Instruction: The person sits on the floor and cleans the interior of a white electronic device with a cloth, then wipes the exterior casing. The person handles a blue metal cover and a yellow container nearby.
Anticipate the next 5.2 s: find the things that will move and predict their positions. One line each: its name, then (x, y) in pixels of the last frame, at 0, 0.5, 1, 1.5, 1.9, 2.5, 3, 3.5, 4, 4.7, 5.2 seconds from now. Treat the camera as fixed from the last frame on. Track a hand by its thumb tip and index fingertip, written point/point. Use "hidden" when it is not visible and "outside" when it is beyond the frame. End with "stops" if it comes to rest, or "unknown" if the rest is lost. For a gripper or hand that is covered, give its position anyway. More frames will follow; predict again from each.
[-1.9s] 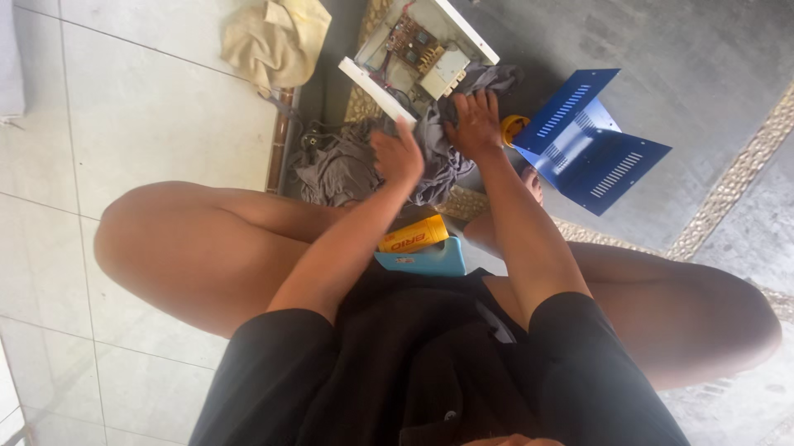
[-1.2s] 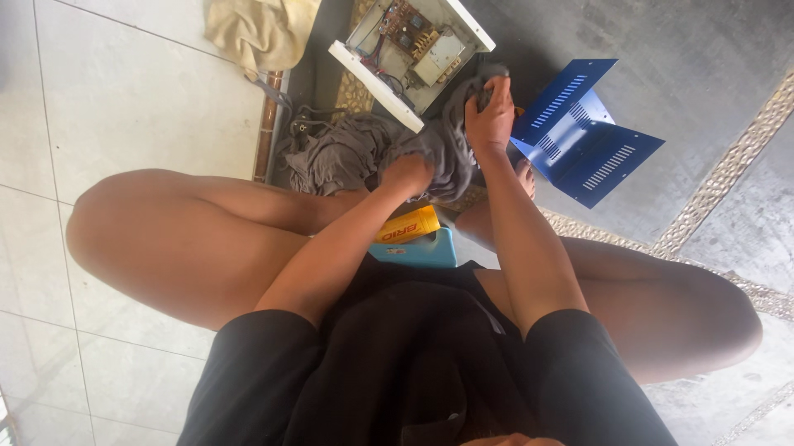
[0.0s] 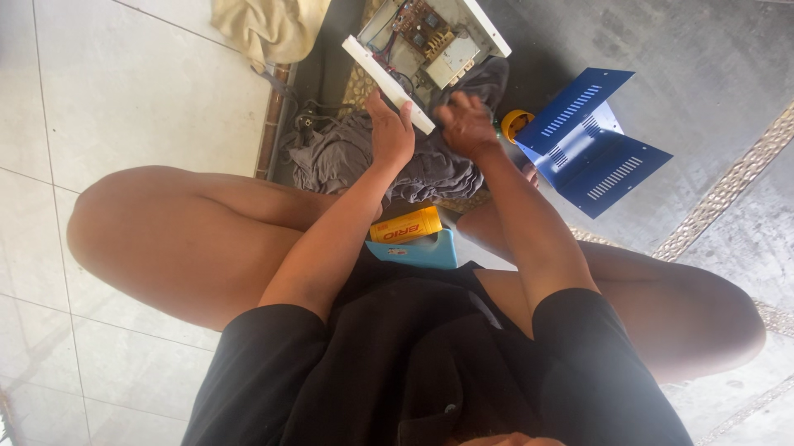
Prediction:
white open electronic device chassis: (427, 50) (425, 49) (423, 50) (424, 50) (423, 50) (423, 51) (425, 52) (428, 52) (424, 50) (429, 37) (429, 27)
grey cloth: (414, 154) (412, 154) (413, 154) (418, 158) (417, 159) (419, 158) (414, 162) (417, 157) (419, 146) (418, 139) (421, 136)
right hand: (452, 122)/(440, 115) (466, 102)/(469, 78) (463, 125)/(472, 118) (466, 105)/(473, 81) (468, 104)/(466, 88) (464, 100)/(468, 81) (483, 130)/(488, 124) (444, 128)/(433, 107) (471, 69)/(469, 42) (411, 72)/(400, 55) (421, 78)/(400, 41)

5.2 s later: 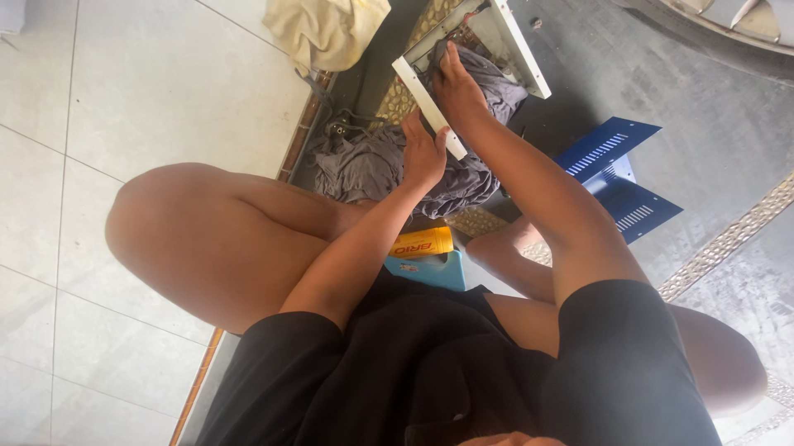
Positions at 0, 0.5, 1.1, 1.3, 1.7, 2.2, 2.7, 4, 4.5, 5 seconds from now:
white open electronic device chassis: (473, 69) (477, 71) (476, 68) (476, 67) (476, 69) (475, 65) (475, 69) (476, 76) (473, 80) (465, 88)
grey cloth: (444, 166) (447, 169) (448, 170) (448, 172) (447, 173) (448, 172) (449, 173) (444, 176) (435, 189) (429, 191)
right hand: (454, 113)/(441, 76) (449, 104)/(434, 75) (453, 110)/(452, 93) (451, 112)/(440, 81) (458, 112)/(457, 101) (450, 112)/(441, 79) (452, 113)/(458, 105) (448, 110)/(442, 97) (497, 130)/(491, 124) (472, 166)/(490, 151)

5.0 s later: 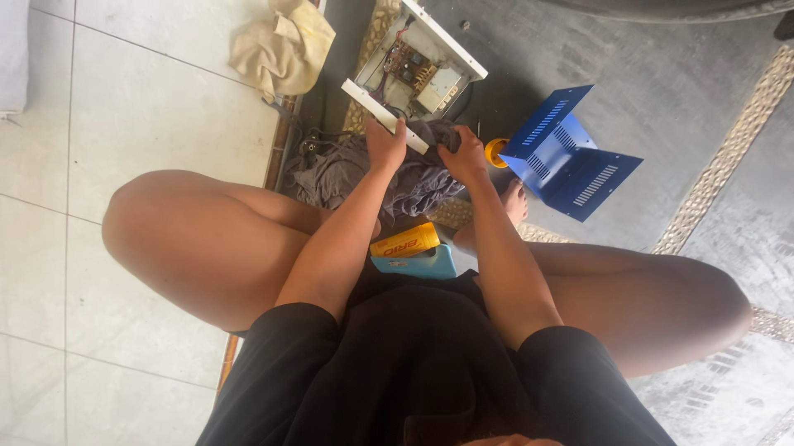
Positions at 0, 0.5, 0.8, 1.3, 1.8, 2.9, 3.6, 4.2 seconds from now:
grey cloth: (404, 178) (417, 166) (411, 171) stops
left hand: (402, 118)/(382, 114) (399, 126)/(375, 110) (399, 129)/(374, 114) (401, 132)/(371, 118) (399, 130)/(371, 114) (395, 127)/(372, 112) (392, 104)/(362, 82) (390, 108)/(361, 86)
right hand: (440, 146)/(454, 128) (487, 116)/(495, 95) (424, 134)/(419, 117) (423, 120)/(418, 119) (443, 127)/(446, 130) (429, 141)/(416, 129) (424, 140)/(407, 120) (422, 130)/(403, 106)

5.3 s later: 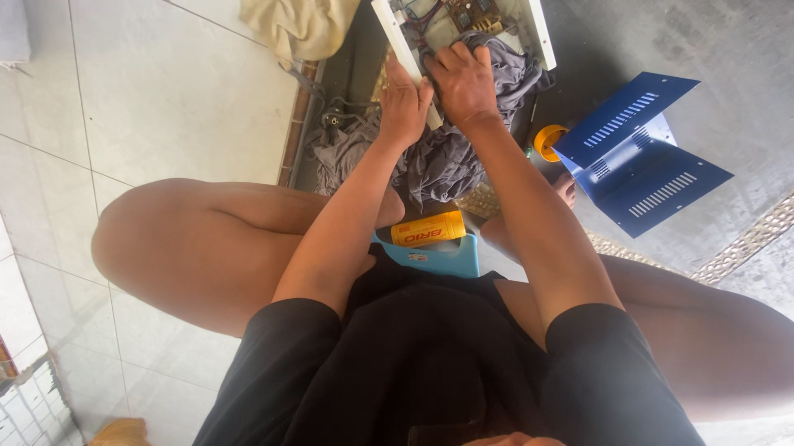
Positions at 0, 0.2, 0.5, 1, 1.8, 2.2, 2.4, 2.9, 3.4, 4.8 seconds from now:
right hand: (433, 77)/(429, 61) (438, 75)/(429, 58) (442, 82)/(431, 65) (436, 80)/(430, 56) (495, 106)/(489, 84) (479, 103)/(458, 78) (497, 93)/(486, 64) (504, 45)/(533, 32) (510, 22)/(523, 33) (451, 93)/(452, 80)

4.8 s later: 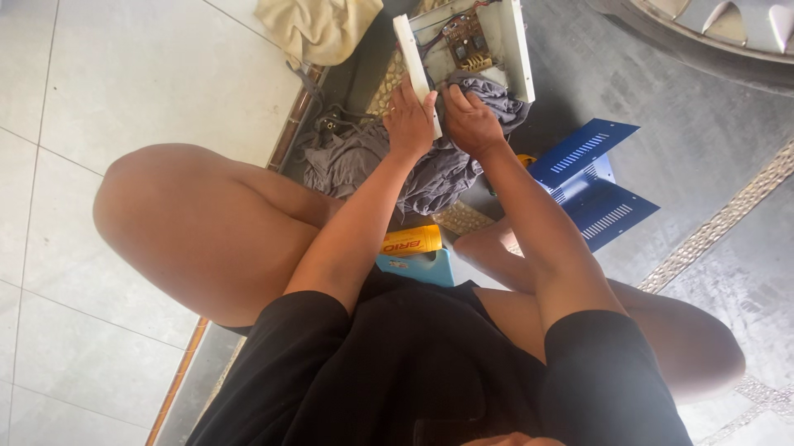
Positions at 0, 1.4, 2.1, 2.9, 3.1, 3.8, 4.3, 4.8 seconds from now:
white open electronic device chassis: (464, 59) (461, 75) (458, 80) (476, 76) (472, 74) (468, 75) (465, 67) (466, 63)
grey cloth: (429, 161) (426, 176) (421, 176) (413, 158) (407, 154) (409, 156) (405, 156) (433, 150)
left hand: (433, 93)/(405, 74) (470, 107)/(483, 93) (455, 117)/(480, 100) (464, 112)/(490, 91) (458, 108)/(490, 89) (460, 105)/(486, 93) (462, 90)/(484, 81) (461, 88)/(486, 80)
right hand: (449, 119)/(451, 107) (488, 133)/(500, 124) (458, 145)/(474, 123) (441, 140)/(444, 124) (465, 129)/(476, 119) (455, 128)/(471, 104) (463, 120)/(472, 107) (537, 128)/(551, 113)

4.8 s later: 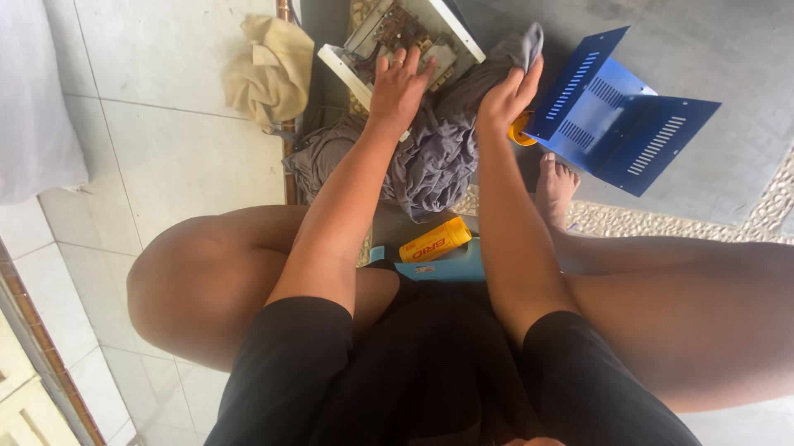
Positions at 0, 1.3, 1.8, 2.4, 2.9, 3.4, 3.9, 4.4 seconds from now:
grey cloth: (422, 146) (415, 161) stops
left hand: (412, 79)/(432, 56) (404, 75)/(387, 47) (367, 82)/(332, 71) stops
right hand: (518, 67)/(527, 42) (448, 139)/(451, 137) (423, 124)/(422, 108) (422, 140)/(422, 106) (426, 141)/(421, 118) (454, 112)/(458, 87) (438, 131)/(437, 104) (440, 104)/(460, 75)

